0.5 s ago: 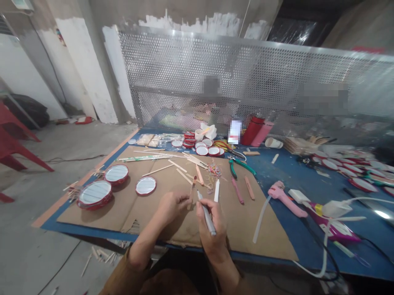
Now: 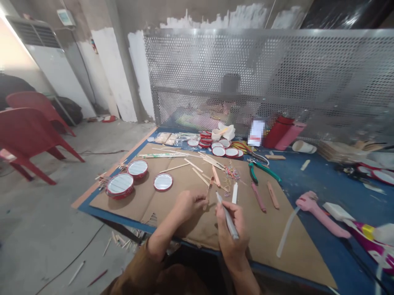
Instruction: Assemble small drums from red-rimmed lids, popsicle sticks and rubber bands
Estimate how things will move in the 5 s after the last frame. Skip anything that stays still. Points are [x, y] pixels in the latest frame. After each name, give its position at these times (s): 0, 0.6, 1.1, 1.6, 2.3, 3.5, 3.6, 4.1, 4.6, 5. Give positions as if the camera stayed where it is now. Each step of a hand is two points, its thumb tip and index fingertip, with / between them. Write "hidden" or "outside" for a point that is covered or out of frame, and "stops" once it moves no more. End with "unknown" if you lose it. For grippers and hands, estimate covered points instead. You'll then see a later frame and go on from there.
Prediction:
white marker pen: [228, 217] [220, 214] [220, 214] [222, 213] [218, 213] stops
right hand: [219, 208]/[221, 205] [213, 207]/[213, 203] stops

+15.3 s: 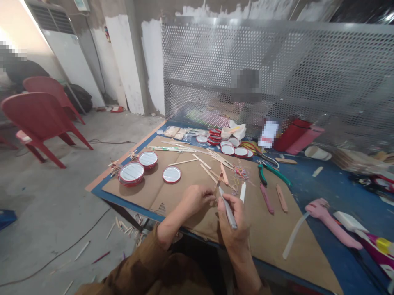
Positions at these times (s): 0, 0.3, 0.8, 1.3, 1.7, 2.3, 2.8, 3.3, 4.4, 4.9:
white marker pen: [228, 208] [229, 209] [229, 210] [226, 210] [229, 210] [232, 211] [226, 208] [228, 209] [232, 198] [224, 204]
left hand: [213, 198]/[210, 203] [213, 198]/[210, 203] [213, 198]/[210, 203] [212, 197]/[211, 202] [213, 197]/[210, 203] [213, 197]/[210, 203] [212, 197]/[210, 202] [212, 197]/[210, 202] [209, 191]/[209, 195] [207, 194]/[206, 200]
right hand: [222, 201]/[222, 197] [222, 201]/[222, 198] [222, 201]/[222, 198] [220, 202]/[219, 198] [222, 201]/[222, 198] [224, 202]/[224, 198] [220, 201]/[221, 197] [220, 201]/[222, 196] [223, 193]/[220, 192] [216, 204]/[213, 204]

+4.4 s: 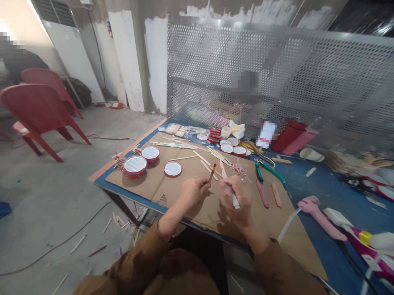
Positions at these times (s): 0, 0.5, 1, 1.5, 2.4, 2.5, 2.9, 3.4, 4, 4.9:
white marker pen: [231, 190] [223, 196] [221, 197] [220, 200] [218, 198] [220, 199] [218, 198] [218, 199] [219, 199] [222, 200]
right hand: [223, 186]/[220, 185] [215, 195]/[213, 196] [214, 196]/[212, 202] [210, 197]/[210, 203] [209, 196]/[209, 202] [210, 197]/[210, 202] [210, 197]/[209, 202] [210, 197]/[209, 202] [210, 197]/[209, 201] [216, 194]/[214, 189]

